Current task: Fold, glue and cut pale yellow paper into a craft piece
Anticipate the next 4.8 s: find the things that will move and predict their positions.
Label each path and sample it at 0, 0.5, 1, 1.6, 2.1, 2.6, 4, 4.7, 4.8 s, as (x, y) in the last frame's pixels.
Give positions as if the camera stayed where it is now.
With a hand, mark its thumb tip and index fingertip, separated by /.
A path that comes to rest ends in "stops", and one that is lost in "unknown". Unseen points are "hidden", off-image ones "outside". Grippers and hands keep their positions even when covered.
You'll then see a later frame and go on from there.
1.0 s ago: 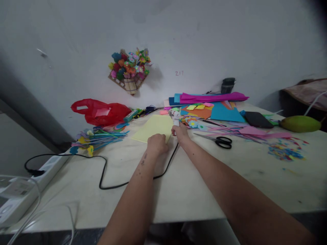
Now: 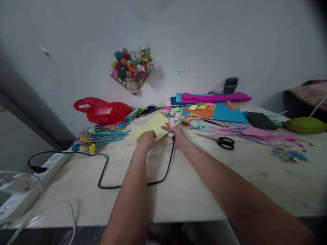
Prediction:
pale yellow paper sheet: (152, 127) (156, 127) (172, 126) (184, 135) (184, 144) stops
white corded glue gun: (173, 122) (165, 124) (169, 122) (173, 120) (168, 125) (165, 125) (156, 125) (160, 124) (161, 124)
left hand: (155, 142)/(156, 138) (157, 141)/(154, 138) (160, 142)/(162, 142) (153, 139)/(154, 137) (151, 141)/(154, 138) (153, 141)/(154, 137) (161, 128)/(156, 135) (165, 127)/(162, 134) (166, 127)/(162, 134)

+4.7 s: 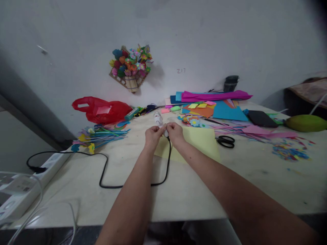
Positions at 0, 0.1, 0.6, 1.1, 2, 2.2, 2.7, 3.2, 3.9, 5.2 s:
white corded glue gun: (160, 123) (161, 123) (160, 124) (158, 123) (156, 123) (155, 123) (157, 123) (158, 122) (172, 123) (176, 126)
left hand: (165, 126)/(162, 133) (166, 126)/(162, 133) (165, 124)/(161, 133) (164, 124)/(160, 132) (161, 124)/(158, 132) (160, 124)/(157, 131) (163, 123)/(160, 131) (163, 124)/(161, 131) (161, 131)/(162, 130) (156, 137)/(159, 135)
right hand: (167, 125)/(166, 127) (168, 126)/(168, 127) (175, 120)/(177, 124) (168, 127)/(170, 129) (164, 130)/(162, 132) (164, 129)/(162, 131) (169, 123)/(168, 124) (198, 112)/(198, 114) (167, 125)/(168, 125) (169, 126)/(171, 128)

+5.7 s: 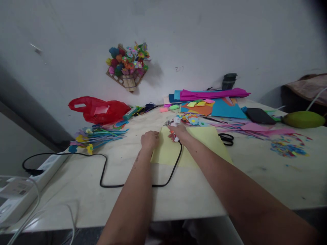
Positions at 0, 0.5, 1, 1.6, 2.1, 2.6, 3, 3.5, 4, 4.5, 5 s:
left hand: (157, 137)/(158, 134) (157, 137)/(158, 134) (157, 137)/(159, 134) (157, 137)/(159, 135) (157, 137)/(158, 134) (156, 137)/(158, 134) (156, 136)/(158, 134) (155, 142)/(154, 140) (154, 141)/(155, 140) (153, 140)/(154, 139) (154, 141)/(157, 136)

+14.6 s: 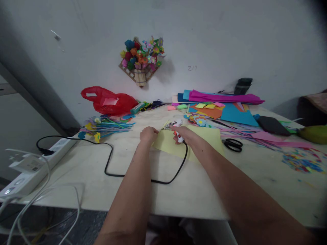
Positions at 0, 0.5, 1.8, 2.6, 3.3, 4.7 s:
left hand: (156, 136)/(158, 134) (156, 136)/(158, 134) (155, 134)/(156, 131) (152, 139)/(150, 136) (150, 140)/(150, 140) (149, 140)/(150, 139)

